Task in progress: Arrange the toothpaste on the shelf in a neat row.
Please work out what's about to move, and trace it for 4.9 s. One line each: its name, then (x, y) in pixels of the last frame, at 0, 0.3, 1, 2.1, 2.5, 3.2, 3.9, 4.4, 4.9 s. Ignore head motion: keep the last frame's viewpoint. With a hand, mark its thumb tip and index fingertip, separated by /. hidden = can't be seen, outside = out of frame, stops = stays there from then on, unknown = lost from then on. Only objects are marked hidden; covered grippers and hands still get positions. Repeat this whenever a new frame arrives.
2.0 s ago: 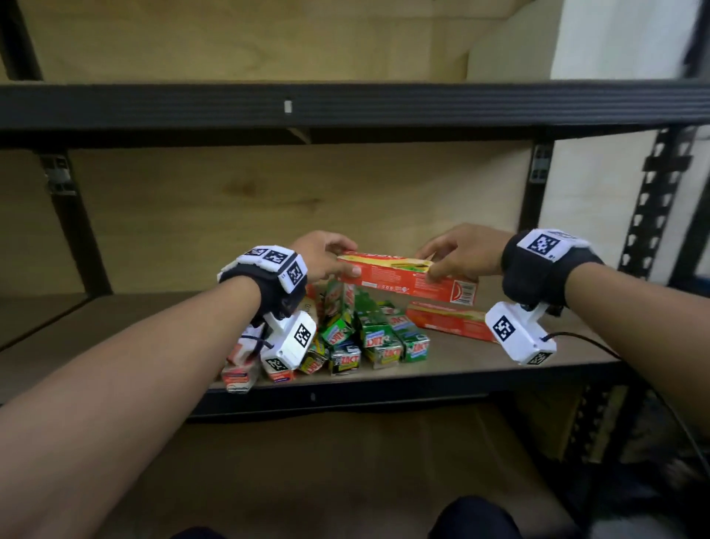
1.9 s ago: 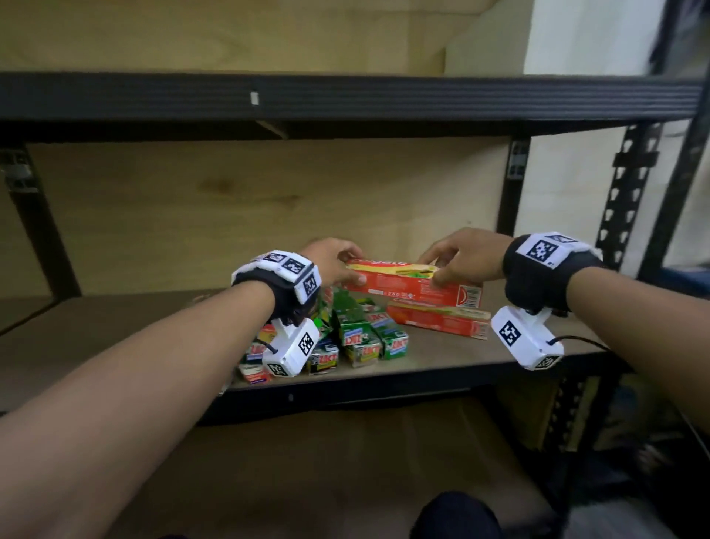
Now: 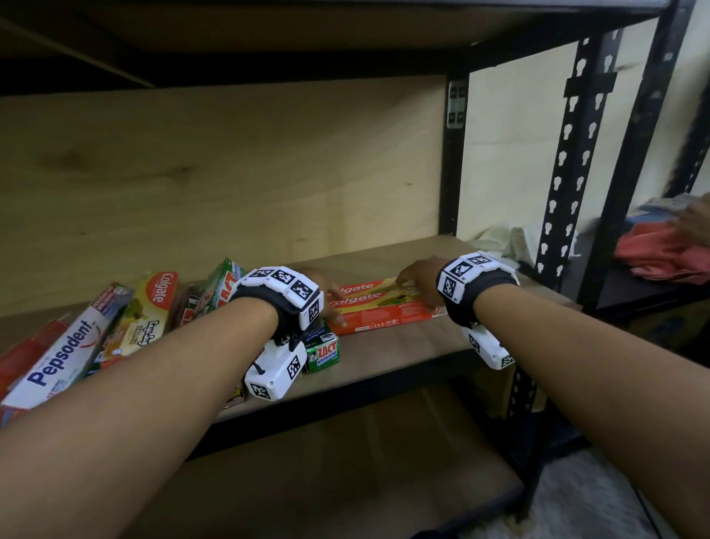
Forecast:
red and yellow Colgate box: (385, 310) (382, 307) (379, 296) stops
red and yellow Colgate box: (144, 317) (144, 317) (144, 317) (126, 334) (120, 332) (284, 282) (401, 321) (389, 318) (390, 317)
left hand: (342, 317)/(341, 290) (334, 318)/(325, 302) (316, 300)/(307, 298) (37, 366)/(35, 350) (39, 365)/(37, 331) (214, 297)/(226, 250) (358, 336)/(350, 304) (353, 331)/(336, 318) (345, 334)/(332, 329)
right hand: (426, 296)/(399, 279) (414, 283)/(397, 273) (415, 282)/(388, 257) (85, 331)/(159, 320) (88, 351)/(145, 326) (328, 284)/(293, 249) (449, 313)/(411, 294) (427, 317)/(410, 281) (432, 310)/(412, 283)

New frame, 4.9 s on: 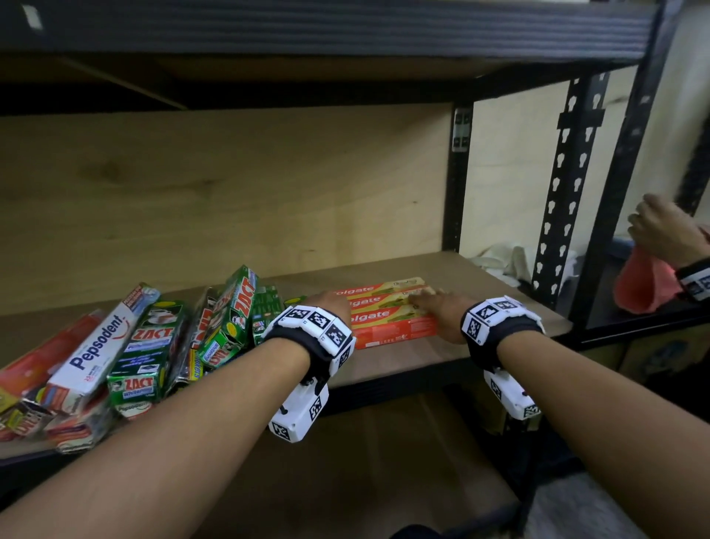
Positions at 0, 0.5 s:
left hand: (349, 339)/(336, 333) (283, 320)/(281, 293)
right hand: (431, 320)/(413, 294) (414, 299)/(384, 275)

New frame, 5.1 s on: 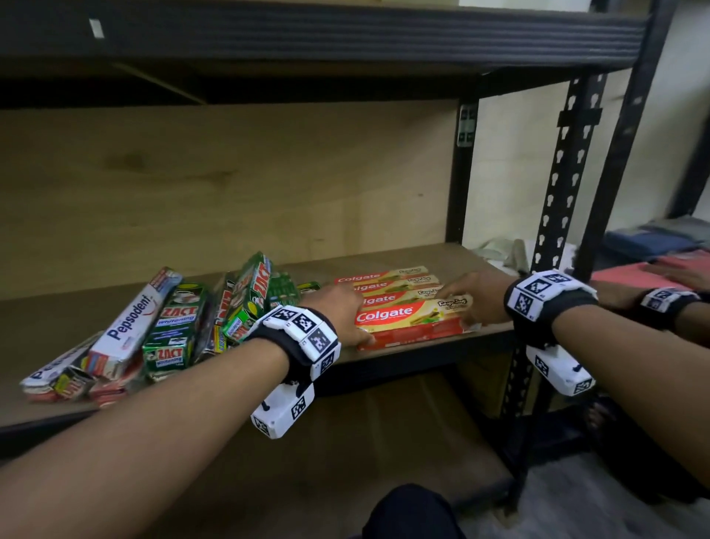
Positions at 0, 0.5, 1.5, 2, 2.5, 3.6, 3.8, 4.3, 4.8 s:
red and yellow Colgate box: (412, 320) (407, 320) (369, 323) stops
green Zact box: (247, 297) (247, 297) (247, 297) (247, 297) (243, 297) (256, 299) (250, 294) (186, 279) (170, 291)
green Zact box: (281, 309) (281, 309) (281, 309) (281, 309) (281, 309) (310, 293) (311, 297) (310, 290) (308, 283)
silver and yellow Zact box: (292, 338) (292, 338) (292, 338) (292, 338) (292, 338) (292, 338) (292, 338) (292, 338) (279, 326)
left hand: (377, 341)/(359, 313) (380, 330)/(368, 311) (376, 320)/(367, 314) (268, 292)/(266, 286) (246, 288)/(227, 303) (272, 300)/(250, 298) (267, 297)/(248, 301) (201, 274)/(193, 279) (179, 287)/(176, 285)
right hand: (462, 319)/(434, 294) (459, 322)/(430, 297) (386, 288)/(376, 280) (376, 295)/(372, 302) (255, 311)/(296, 294) (309, 308)/(342, 303) (306, 305)/(340, 295) (295, 316)/(303, 302) (275, 316)/(282, 308)

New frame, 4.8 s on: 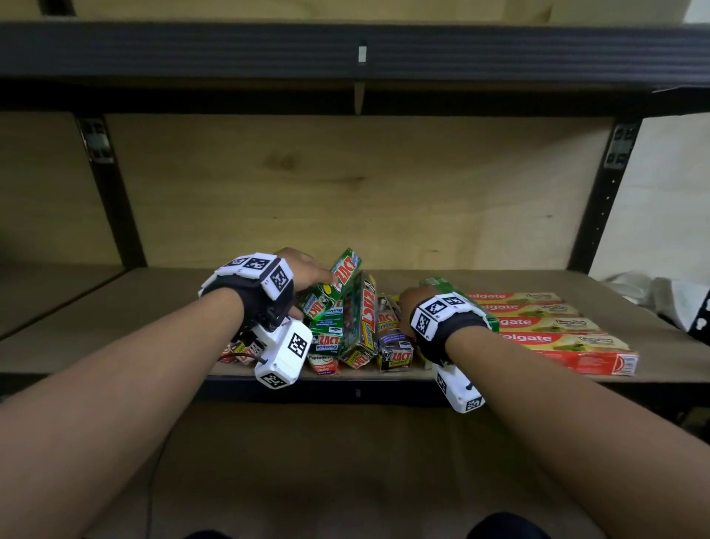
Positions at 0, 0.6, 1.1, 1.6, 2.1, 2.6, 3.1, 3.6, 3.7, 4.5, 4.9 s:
green Zact box: (333, 283) (322, 269) (245, 255) (186, 311) (188, 326) (179, 341) stops
silver and yellow Zact box: (426, 331) (411, 317) (335, 292) (236, 296) (226, 327) (219, 319) stops
black and yellow Zact box: (359, 322) (359, 322) (359, 322) (359, 322) (359, 322) (359, 322) (359, 322) (364, 325) (365, 325) (373, 332) (379, 312)
black and silver Zact box: (392, 339) (392, 339) (392, 339) (392, 339) (392, 339) (392, 339) (392, 339) (393, 344) (395, 345) (416, 343) (418, 343)
left hand: (339, 282)/(331, 279) (331, 261)/(324, 262) (259, 248)/(251, 249) (194, 300)/(192, 298) (195, 315)/(194, 313) (209, 293)/(207, 303) (316, 284)/(312, 284) (373, 323)/(355, 310) (373, 325)/(355, 309) (387, 344)/(381, 323) (378, 336)/(369, 320)
right hand: (411, 321)/(414, 314) (398, 300)/(411, 302) (332, 282)/(335, 277) (229, 280)/(249, 284) (238, 319)/(250, 314) unknown

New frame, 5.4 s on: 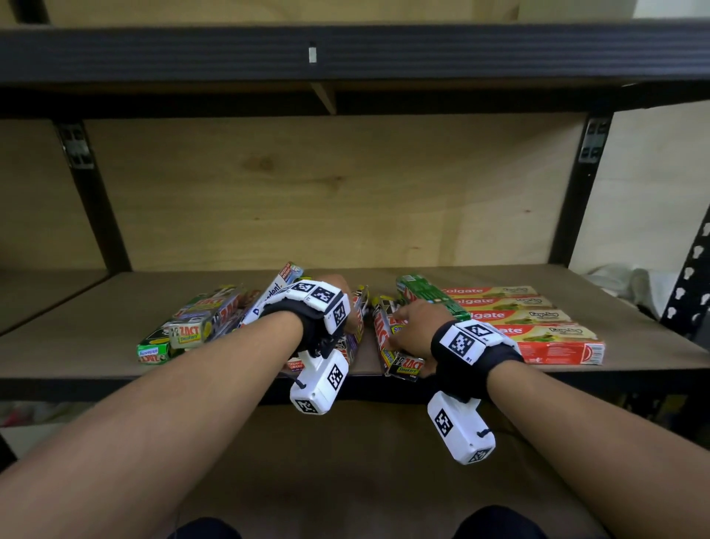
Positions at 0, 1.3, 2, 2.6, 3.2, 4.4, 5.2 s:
green Zact box: (427, 293) (427, 293) (427, 293) (427, 293) (428, 303) (484, 295) (471, 296)
green Zact box: hidden hidden hidden (430, 334) (430, 334) (437, 333) (412, 339)
black and yellow Zact box: (356, 317) (168, 295) (187, 288) (182, 294) (177, 300) stops
black and silver Zact box: (395, 339) (236, 298) (223, 310) (229, 305) (235, 299) stops
left hand: (353, 323)/(348, 309) (158, 294)/(163, 280) (180, 283)/(183, 289) (307, 267)/(303, 272) (389, 309)/(386, 313) (439, 331)/(444, 308) (401, 345)/(410, 319)
right hand: (390, 336)/(399, 323) (206, 284)/(225, 284) (239, 277)/(250, 286) (388, 264)/(397, 269) (416, 310)/(449, 312) (499, 284)/(497, 286) (488, 301)/(494, 285)

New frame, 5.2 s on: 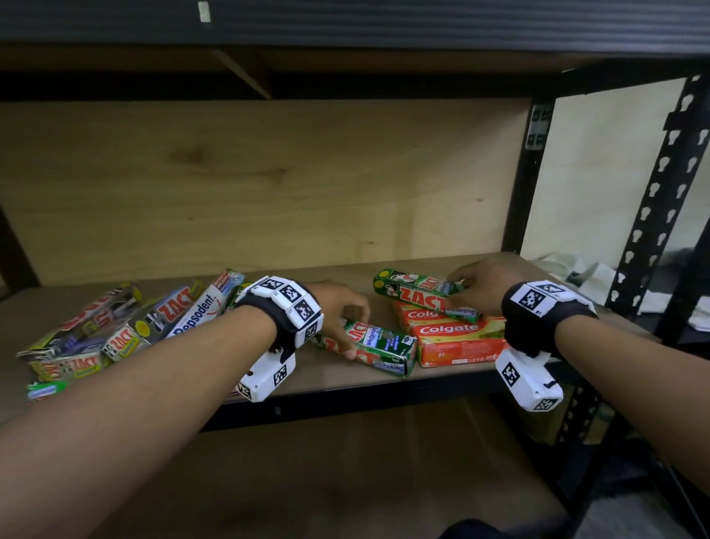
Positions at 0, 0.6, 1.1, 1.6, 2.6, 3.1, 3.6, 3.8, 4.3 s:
green Zact box: (425, 293) (357, 313) (345, 320) (346, 318) (353, 297) (352, 297) (353, 296) (334, 297) (334, 297)
green Zact box: (366, 345) (348, 347) (348, 348) (345, 347) (350, 322) (352, 321) (354, 321) (344, 320) (344, 320)
left hand: (353, 354)/(363, 323) (310, 364)/(319, 321) (308, 361)/(318, 321) (302, 358)/(318, 316) (315, 312)/(327, 298) (320, 311)/(332, 295) (327, 311)/(327, 297) (300, 313)/(296, 303) (158, 312)/(161, 298)
right hand: (443, 299)/(448, 280) (369, 315)/(362, 296) (369, 334)/(358, 311) (391, 348)/(362, 312) (393, 321)/(368, 294) (384, 321)/(370, 296) (383, 313)/(369, 297) (374, 306)/(358, 302) (286, 301)/(279, 295)

